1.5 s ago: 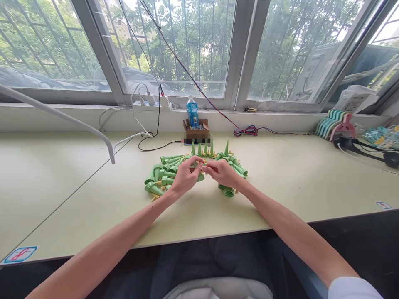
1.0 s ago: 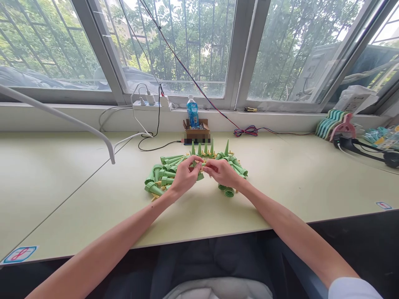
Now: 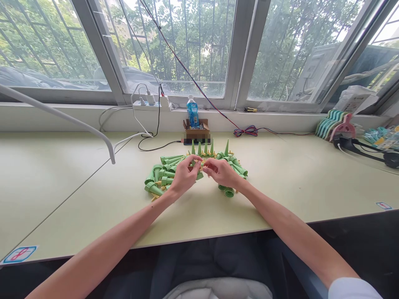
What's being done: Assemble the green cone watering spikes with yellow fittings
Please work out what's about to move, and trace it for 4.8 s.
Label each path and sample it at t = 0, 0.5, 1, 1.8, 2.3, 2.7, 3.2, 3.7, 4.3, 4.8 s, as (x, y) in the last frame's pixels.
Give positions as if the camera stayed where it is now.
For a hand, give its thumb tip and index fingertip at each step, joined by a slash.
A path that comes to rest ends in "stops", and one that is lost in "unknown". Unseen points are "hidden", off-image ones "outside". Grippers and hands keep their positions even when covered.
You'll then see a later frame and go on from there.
right hand: (204, 169)/(206, 172) (203, 169)/(209, 175) (204, 170)/(209, 176) (204, 171)/(207, 176) (203, 170)/(209, 177) (204, 171)/(206, 177) (203, 170)/(210, 178) (204, 171)/(207, 177) (203, 171)/(204, 176) (203, 171)/(209, 178)

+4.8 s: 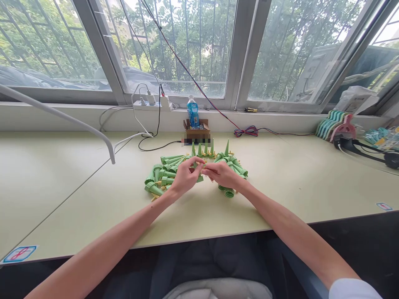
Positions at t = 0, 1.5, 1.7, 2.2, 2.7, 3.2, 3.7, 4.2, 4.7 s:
left hand: (205, 164)/(205, 166) (205, 165)/(205, 166) (205, 164)/(205, 165) (205, 164)/(206, 165) (205, 164)/(205, 165) (206, 165)/(205, 166) (206, 165)/(206, 166) (205, 165)/(205, 162) (207, 167)/(201, 150)
right hand: (204, 171)/(209, 178) (203, 173)/(206, 177) (203, 172)/(209, 177) (203, 171)/(214, 177) (203, 172)/(206, 174) (203, 172)/(209, 178) (203, 172)/(211, 179) (203, 171)/(210, 178) (207, 162)/(215, 174)

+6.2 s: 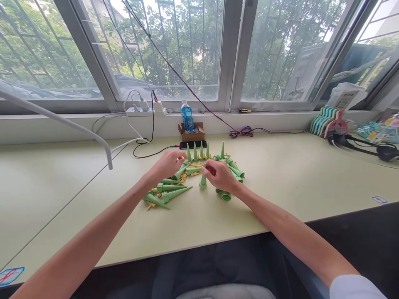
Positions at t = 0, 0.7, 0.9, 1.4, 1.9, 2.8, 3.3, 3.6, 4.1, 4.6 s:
green cone watering spike: (203, 181) (203, 183) (203, 183) (204, 184) (203, 183) (204, 184) (207, 165) (191, 153) (179, 157) (182, 158)
left hand: (184, 159)/(188, 162) (179, 159)/(183, 159) (177, 161)/(179, 161) (176, 162)/(176, 163) (173, 162)/(175, 162) (172, 158)/(176, 160) (194, 162)/(199, 165) (210, 190)/(215, 195) (211, 195)/(217, 196) (214, 193)/(220, 192)
right hand: (204, 169)/(210, 174) (202, 171)/(211, 176) (202, 171)/(210, 176) (203, 171)/(211, 176) (202, 171)/(210, 177) (203, 171)/(211, 177) (210, 152)/(213, 160) (192, 140)/(194, 145) (175, 147)/(179, 153) (179, 145)/(182, 152)

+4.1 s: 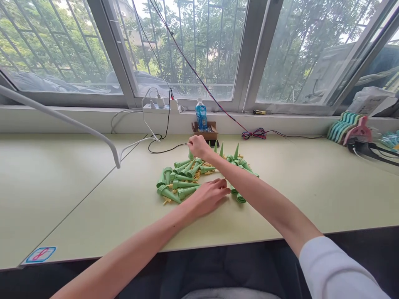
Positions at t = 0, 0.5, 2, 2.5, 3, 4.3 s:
left hand: (222, 194)/(228, 195) (226, 193)/(231, 192) (222, 191)/(226, 191) (221, 191)/(225, 192) (219, 187)/(220, 191) (212, 188)/(213, 190)
right hand: (188, 144)/(192, 150) (192, 143)/(195, 149) (190, 142)/(194, 150) (191, 145)/(194, 150) (200, 149)/(200, 152) (214, 174)/(217, 180)

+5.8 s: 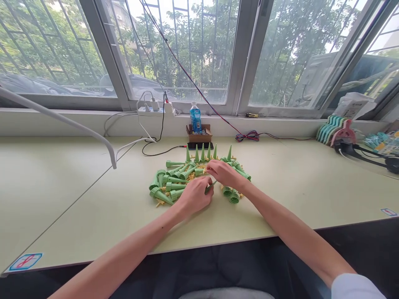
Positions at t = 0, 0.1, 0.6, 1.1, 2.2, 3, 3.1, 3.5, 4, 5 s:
green cone watering spike: (209, 188) (208, 186) (203, 181) (205, 192) (205, 194) (205, 194) (204, 194) (205, 195) (210, 192) (210, 190)
small yellow fitting: hidden hidden (215, 166) (213, 167) (210, 172) (208, 171) (208, 171) (211, 169) stops
left hand: (211, 187)/(211, 189) (210, 184)/(211, 186) (209, 177)/(209, 174) (209, 176)/(208, 175) (205, 177)/(206, 177) (206, 177)/(208, 180) (206, 177)/(208, 178) (210, 175)/(203, 187) (212, 178)/(204, 191) (215, 197)/(209, 191)
right hand: (208, 170)/(209, 174) (210, 168)/(210, 172) (216, 166)/(217, 170) (215, 166)/(218, 171) (210, 173)/(212, 175) (208, 172)/(210, 177) (208, 171)/(210, 175) (211, 167)/(214, 172) stops

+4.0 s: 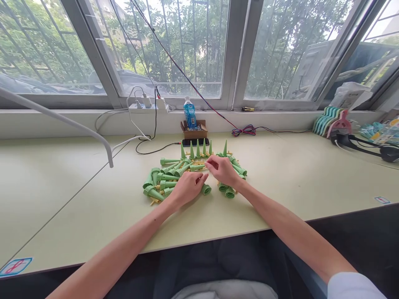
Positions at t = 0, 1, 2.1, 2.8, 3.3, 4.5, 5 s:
green cone watering spike: (206, 189) (206, 186) (203, 185) (198, 182) (196, 170) stops
left hand: (208, 175)/(200, 188) (211, 193)/(205, 188) (210, 189)/(209, 192) (211, 182)/(214, 180) (203, 175)/(200, 160) stops

